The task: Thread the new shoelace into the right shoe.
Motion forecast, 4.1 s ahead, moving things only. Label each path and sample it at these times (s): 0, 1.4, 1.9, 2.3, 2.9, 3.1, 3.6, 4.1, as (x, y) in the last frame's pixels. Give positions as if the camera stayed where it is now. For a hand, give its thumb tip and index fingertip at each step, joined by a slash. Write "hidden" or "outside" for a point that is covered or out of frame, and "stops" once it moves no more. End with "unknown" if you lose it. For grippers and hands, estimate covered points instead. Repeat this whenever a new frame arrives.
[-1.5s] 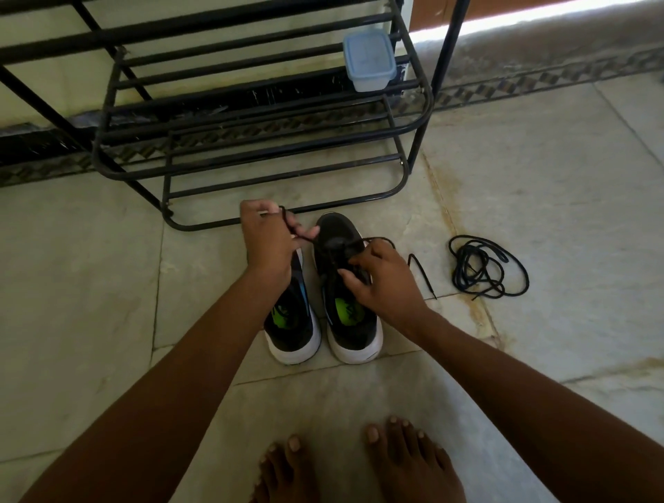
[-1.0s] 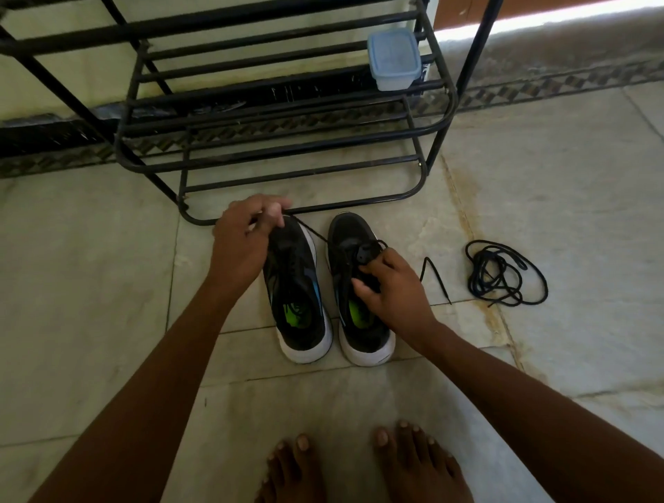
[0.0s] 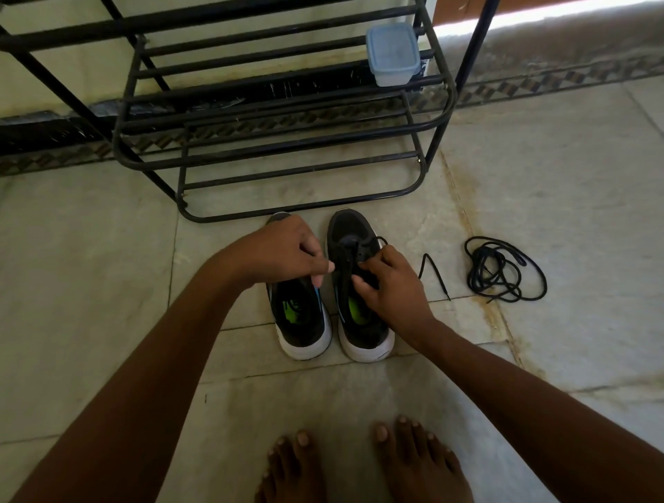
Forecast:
black shoelace: (355, 249) (358, 209) (338, 247) (335, 245) (380, 241) (390, 249) (389, 249) (396, 239)
left hand: (334, 262)/(323, 280) (281, 244)/(279, 258) (324, 200)/(338, 217) (310, 210)/(313, 216) (345, 245)/(355, 245) (350, 244)/(359, 239) (338, 239)/(345, 235) (314, 180)/(320, 172)
right hand: (354, 278)/(361, 270) (394, 222)/(394, 200) (337, 267)/(333, 256) (366, 255)/(354, 250) (406, 256)/(406, 245) (437, 291)/(434, 272) (420, 284)/(433, 290) (435, 175)/(421, 154)

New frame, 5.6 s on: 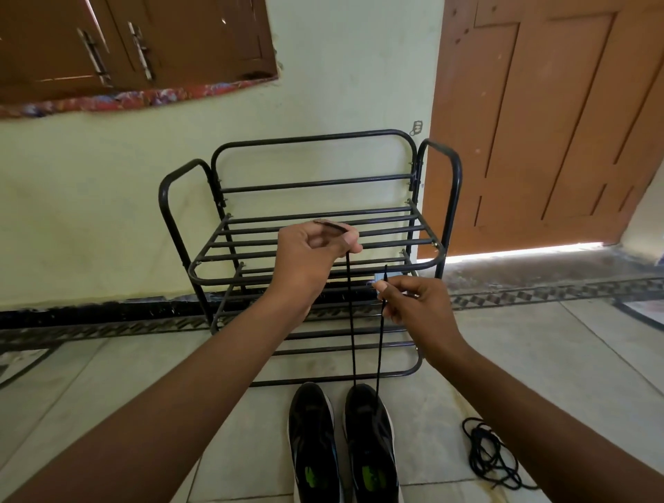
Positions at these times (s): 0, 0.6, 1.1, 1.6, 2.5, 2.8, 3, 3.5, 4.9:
black shoelace: (353, 337) (354, 341) (355, 340) (378, 411) (379, 401) (381, 407) (388, 409) (389, 401) (379, 347)
left hand: (350, 233)/(354, 234) (354, 217)/(358, 225) (356, 216)/(361, 224) (362, 313)/(360, 321) (364, 433)/(359, 399) (364, 434)/(359, 401) (364, 420)/(354, 398) (338, 313)/(348, 301) (353, 249)/(353, 247)
right hand: (382, 281)/(376, 289) (372, 284)/(367, 291) (374, 285)/(371, 289) (386, 329)/(387, 342) (393, 410)/(390, 410) (406, 405)/(400, 402) (399, 393)/(397, 398) (406, 305)/(401, 303) (376, 251)/(388, 240)

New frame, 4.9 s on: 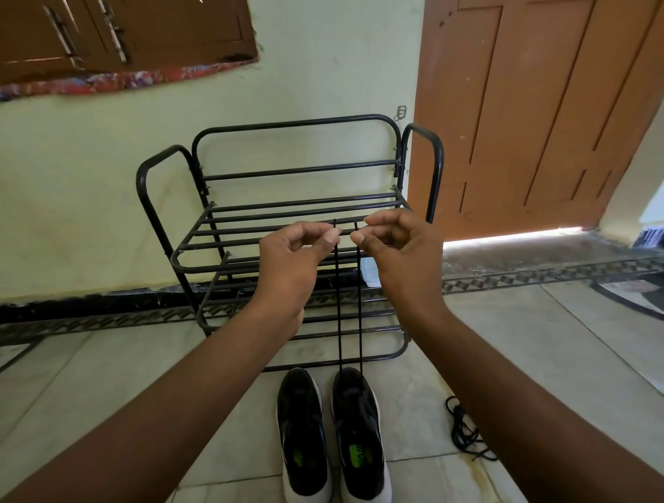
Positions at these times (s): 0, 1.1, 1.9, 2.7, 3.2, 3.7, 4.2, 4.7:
black shoelace: (360, 327) (361, 329) (361, 331) (376, 389) (360, 397) (363, 395) (375, 403) (378, 383)
left hand: (334, 231)/(334, 229) (337, 234)/(337, 232) (338, 236)/(338, 234) (339, 336)/(342, 339) (320, 402)/(326, 395) (355, 444)/(360, 431) (346, 384)/(349, 380) (355, 407)/(343, 388)
right hand: (357, 233)/(368, 221) (357, 232)/(369, 221) (357, 232)/(369, 221) (373, 312)/(372, 312) (376, 405)/(373, 396) (376, 386)/(375, 388) (384, 361)/(375, 357) (383, 346)/(381, 344)

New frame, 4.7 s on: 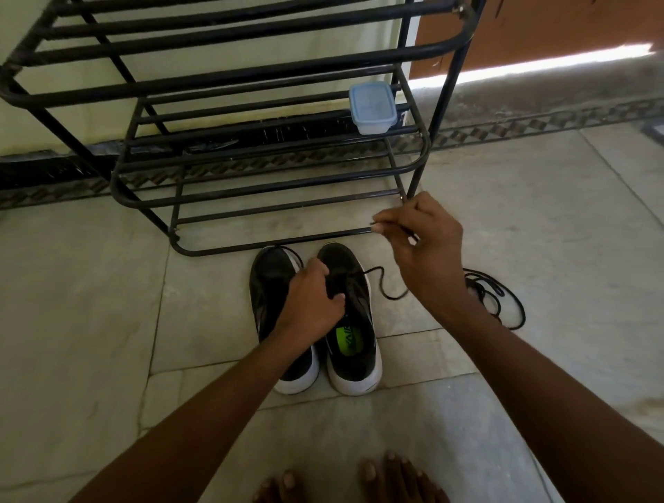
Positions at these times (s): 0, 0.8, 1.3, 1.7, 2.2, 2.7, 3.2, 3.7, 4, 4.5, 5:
black shoelace: (375, 270) (345, 284) (332, 285) (329, 288) (331, 288) (316, 281) (304, 273) (301, 268) (307, 292) (324, 299) (306, 279)
left hand: (342, 292)/(328, 270) (322, 291)/(325, 288) (318, 289)/(321, 285) (319, 286)/(322, 283) (316, 286)/(326, 287) (319, 248)/(315, 233) (294, 221)/(283, 208) (321, 290)/(324, 299) (338, 367)/(318, 389) (314, 290)/(307, 276) (313, 244)/(315, 242)
right hand: (383, 221)/(380, 218) (354, 286)/(345, 288) (346, 286)/(331, 287) (339, 286)/(331, 285) (336, 286)/(339, 278) (355, 313)/(351, 300) (359, 311)/(355, 299) (354, 325)/(357, 297) stops

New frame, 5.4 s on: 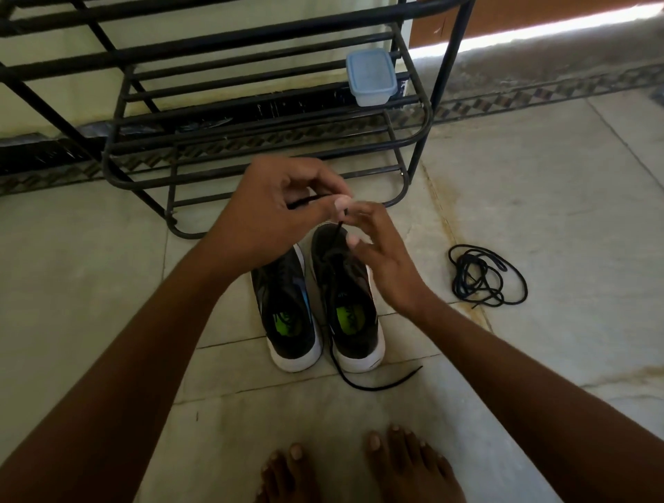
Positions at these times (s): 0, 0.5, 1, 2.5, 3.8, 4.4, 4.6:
black shoelace: (337, 233) (364, 236) (347, 241) (338, 266) (345, 262) (351, 265) (353, 266)
left hand: (342, 200)/(345, 193) (268, 236)/(266, 250) (318, 222)/(328, 219) (336, 261)/(339, 264) (343, 257)/(346, 261) stops
right hand: (349, 236)/(344, 216) (386, 204)/(380, 203) (361, 251)/(353, 252) (356, 276)/(355, 277) (363, 270)/(359, 273) stops

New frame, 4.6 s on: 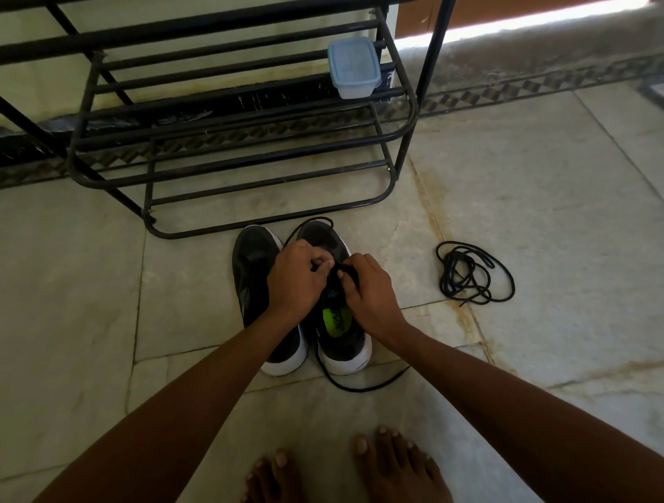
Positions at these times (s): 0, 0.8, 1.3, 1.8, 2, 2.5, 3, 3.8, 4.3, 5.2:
black shoelace: (338, 265) (338, 253) (345, 260) (349, 264) (345, 264) (340, 248) (342, 252) (352, 266) (343, 278) (348, 265)
left hand: (330, 259)/(331, 259) (332, 278)/(323, 255) (329, 268)/(308, 261) (328, 266)/(299, 247) (327, 267)/(306, 249) (327, 265)/(313, 260) (327, 267)/(321, 271) (316, 235)/(319, 231) (305, 246)/(310, 237) (323, 220)/(321, 199)
right hand: (343, 270)/(342, 273) (363, 240)/(357, 240) (361, 257)/(371, 257) (363, 266)/(365, 250) (354, 265)/(350, 274) (350, 244)/(344, 255) (359, 244)/(356, 256) (379, 296)/(384, 303) (365, 286)/(377, 299) (377, 294)/(385, 307)

